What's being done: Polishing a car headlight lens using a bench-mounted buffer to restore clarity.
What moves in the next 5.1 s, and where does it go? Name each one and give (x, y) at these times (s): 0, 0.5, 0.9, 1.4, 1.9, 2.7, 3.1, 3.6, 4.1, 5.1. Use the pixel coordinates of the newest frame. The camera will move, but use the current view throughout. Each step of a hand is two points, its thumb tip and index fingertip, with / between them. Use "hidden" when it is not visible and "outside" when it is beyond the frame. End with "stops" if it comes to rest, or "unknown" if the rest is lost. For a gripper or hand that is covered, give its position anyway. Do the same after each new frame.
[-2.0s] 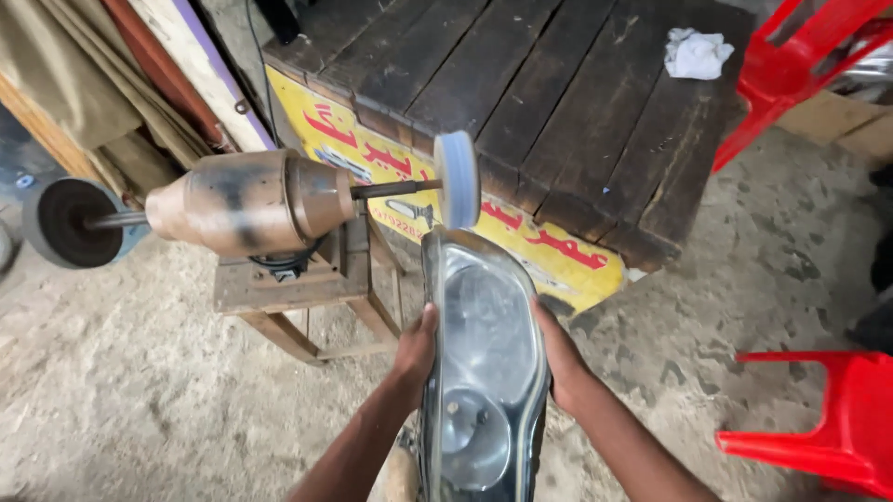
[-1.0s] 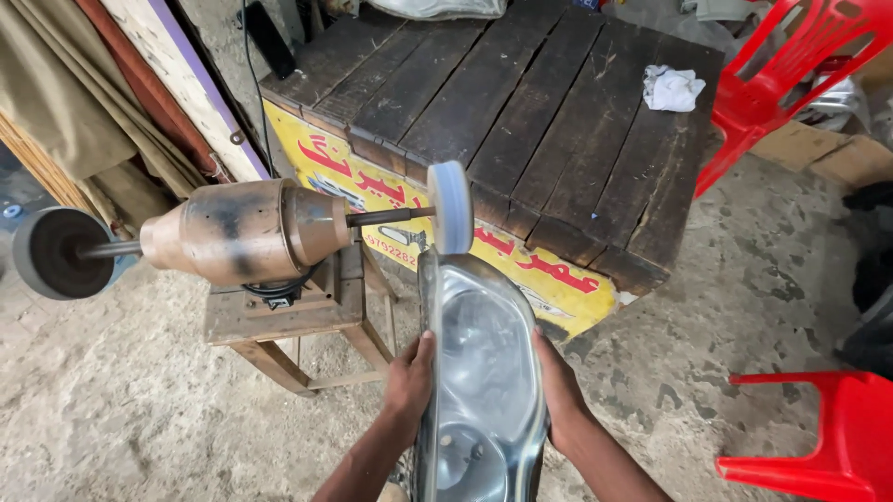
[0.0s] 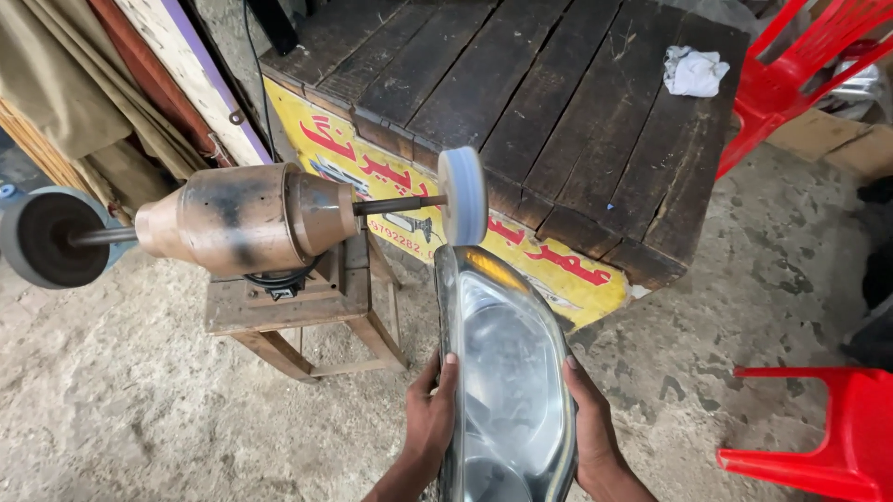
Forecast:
car headlight assembly: (504, 399) (494, 393) (513, 399) (490, 382) (505, 381) (498, 394) (506, 384) (479, 373) (512, 379) (502, 383)
left hand: (451, 356)/(437, 349) (439, 350)/(426, 347) (455, 357)/(445, 351) (434, 344)/(425, 338) (449, 343)/(450, 339) (441, 354)/(426, 351) (451, 341)/(437, 339) (424, 336)/(413, 340) (453, 337)/(445, 335) (446, 337)/(433, 335)
right hand: (568, 359)/(548, 351) (554, 350)/(555, 344) (576, 358)/(570, 351) (546, 334)/(537, 327) (565, 337)/(552, 332) (542, 358)/(528, 353) (558, 341)/(532, 345) (528, 322)/(510, 330) (562, 328)/(535, 338) (553, 341)/(525, 345)

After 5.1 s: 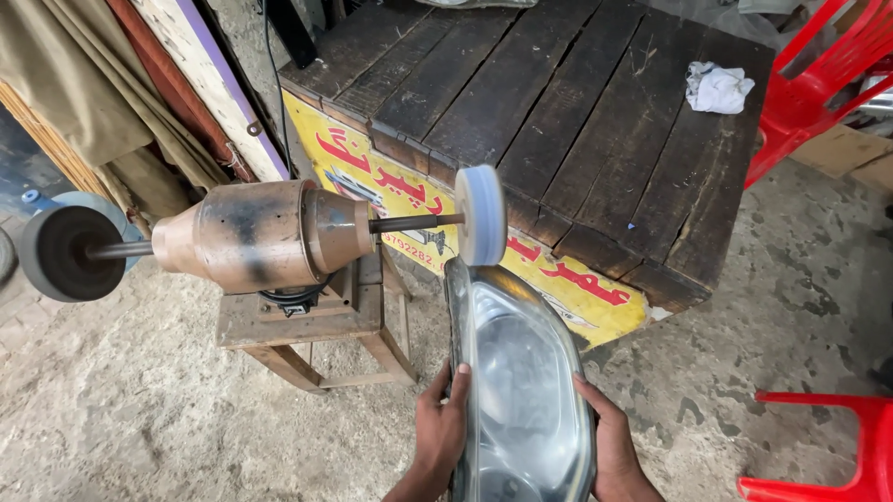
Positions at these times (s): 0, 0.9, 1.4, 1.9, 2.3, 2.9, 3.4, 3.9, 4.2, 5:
car headlight assembly: (520, 416) (513, 385) (520, 390) (521, 404) (526, 397) (546, 439) (499, 406) (527, 404) (492, 390) (481, 386)
left hand: (463, 365)/(448, 360) (455, 337)/(440, 341) (471, 327)/(450, 330) (474, 345)/(451, 340) (472, 342)/(452, 341) (486, 398)/(462, 384) (434, 370)/(431, 362) (461, 357)/(454, 356) (426, 352)/(432, 348) (417, 347)/(424, 345)
right hand: (576, 375)/(544, 375) (562, 335)/(536, 346) (572, 347)/(538, 360) (574, 364)/(533, 377) (576, 353)/(541, 363) (603, 402)/(577, 403) (545, 347)/(517, 350) (573, 342)/(553, 339) (530, 325)/(537, 315) (515, 315)/(516, 315)

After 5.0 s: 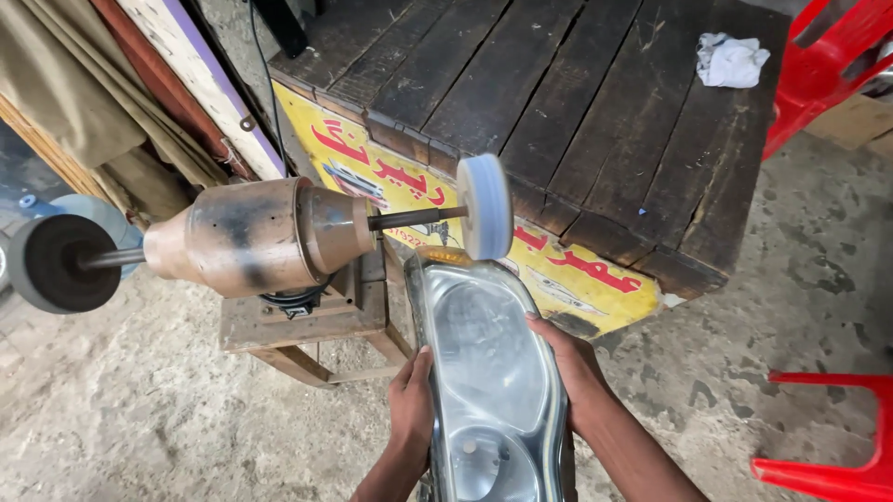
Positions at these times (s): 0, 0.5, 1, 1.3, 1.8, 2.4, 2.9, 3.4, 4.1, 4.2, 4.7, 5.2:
car headlight assembly: (493, 389) (533, 390) (492, 384) (531, 388) (491, 382) (527, 401) (537, 415) (556, 435) (537, 388) (537, 383) (496, 376) (543, 375)
left hand: (425, 350)/(432, 346) (467, 336)/(470, 334) (426, 342)/(441, 341) (461, 341)/(466, 340) (422, 348)/(445, 348) (457, 362)/(470, 356) (464, 376)/(456, 371) (487, 402)/(474, 388) (467, 344)/(466, 343) (469, 339)/(472, 341) (433, 338)/(452, 340) (483, 321)/(476, 322)
right hand: (526, 317)/(527, 314) (578, 320)/(559, 337) (526, 309)/(519, 323) (568, 312)/(557, 331) (519, 301)/(512, 313) (572, 336)/(546, 346) (583, 351)/(558, 353) (616, 396)/(588, 390) (574, 330)/(553, 341) (578, 325)/(552, 337) (540, 304)/(519, 319) (605, 325)/(573, 335)

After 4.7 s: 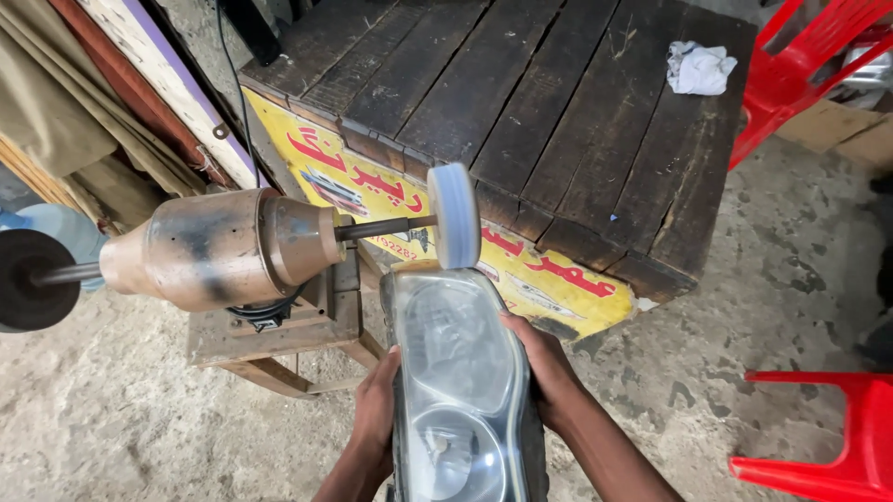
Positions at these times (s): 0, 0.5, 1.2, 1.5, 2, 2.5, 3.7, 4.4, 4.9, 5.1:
car headlight assembly: (460, 388) (508, 385) (500, 387) (499, 401) (461, 388) (457, 387) (440, 369) (461, 364) (463, 361) (446, 364)
left hand: (396, 350)/(419, 351) (446, 332)/(444, 332) (445, 327)/(425, 328) (441, 344)/(420, 338) (398, 344)/(395, 343) (391, 354)/(412, 355) (382, 333)/(404, 347) (399, 321)/(405, 329) (403, 319)/(419, 327) (389, 325)/(401, 334)
right hand: (501, 314)/(483, 329) (567, 333)/(538, 344) (559, 347)/(523, 362) (557, 367)/(515, 382) (520, 328)/(493, 341) (493, 313)/(484, 324) (473, 312)/(464, 326) (493, 311)/(487, 325) (497, 307)/(485, 319) (482, 310)/(471, 323)

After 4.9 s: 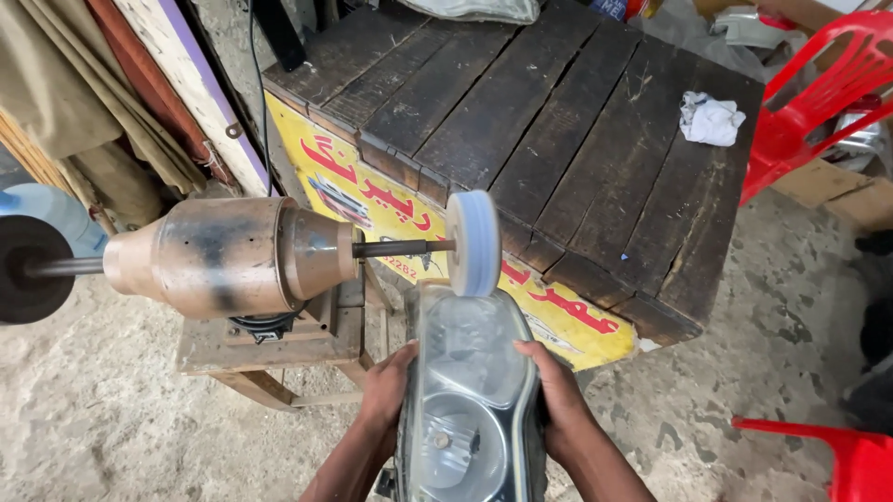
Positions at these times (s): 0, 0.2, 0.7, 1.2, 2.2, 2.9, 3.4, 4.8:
car headlight assembly: (472, 393) (455, 396) (497, 403) (467, 427) (491, 439) (516, 458) (527, 480) (472, 420)
left hand: (412, 344)/(424, 352) (397, 350)/(407, 359) (440, 350)/(424, 352) (401, 396)/(400, 386) (424, 394)/(413, 386) (457, 405)/(431, 387) (468, 450)/(444, 425) (408, 375)/(423, 379)
right hand: (514, 341)/(498, 352) (499, 344)/(485, 355) (534, 370)/(522, 363) (518, 392)/(502, 361) (550, 405)/(525, 418) outside/(573, 440) (596, 465)/(570, 465) (527, 360)/(496, 352)

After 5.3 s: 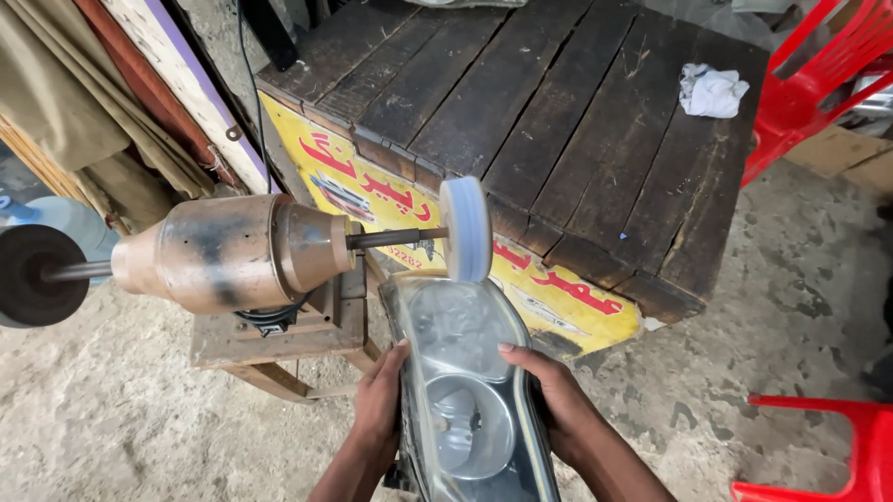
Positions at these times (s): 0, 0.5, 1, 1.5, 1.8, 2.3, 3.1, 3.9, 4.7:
car headlight assembly: (466, 382) (473, 381) (462, 379) (457, 366) (441, 363) (456, 363) (468, 359) (486, 366) (503, 379)
left hand: (405, 344)/(419, 345) (407, 332)/(435, 335) (405, 345)/(442, 361) (401, 324)/(432, 342) (389, 322)/(421, 344) (405, 319)/(431, 343) (411, 319)/(435, 337) (433, 334)/(418, 334) (461, 345)/(428, 339)
right hand: (499, 347)/(491, 360) (499, 342)/(496, 358) (492, 340)/(489, 362) (486, 323)/(477, 343) (473, 320)/(463, 342) (487, 319)/(478, 337) (498, 314)/(484, 331) (526, 341)/(501, 357) (553, 371)/(524, 376)

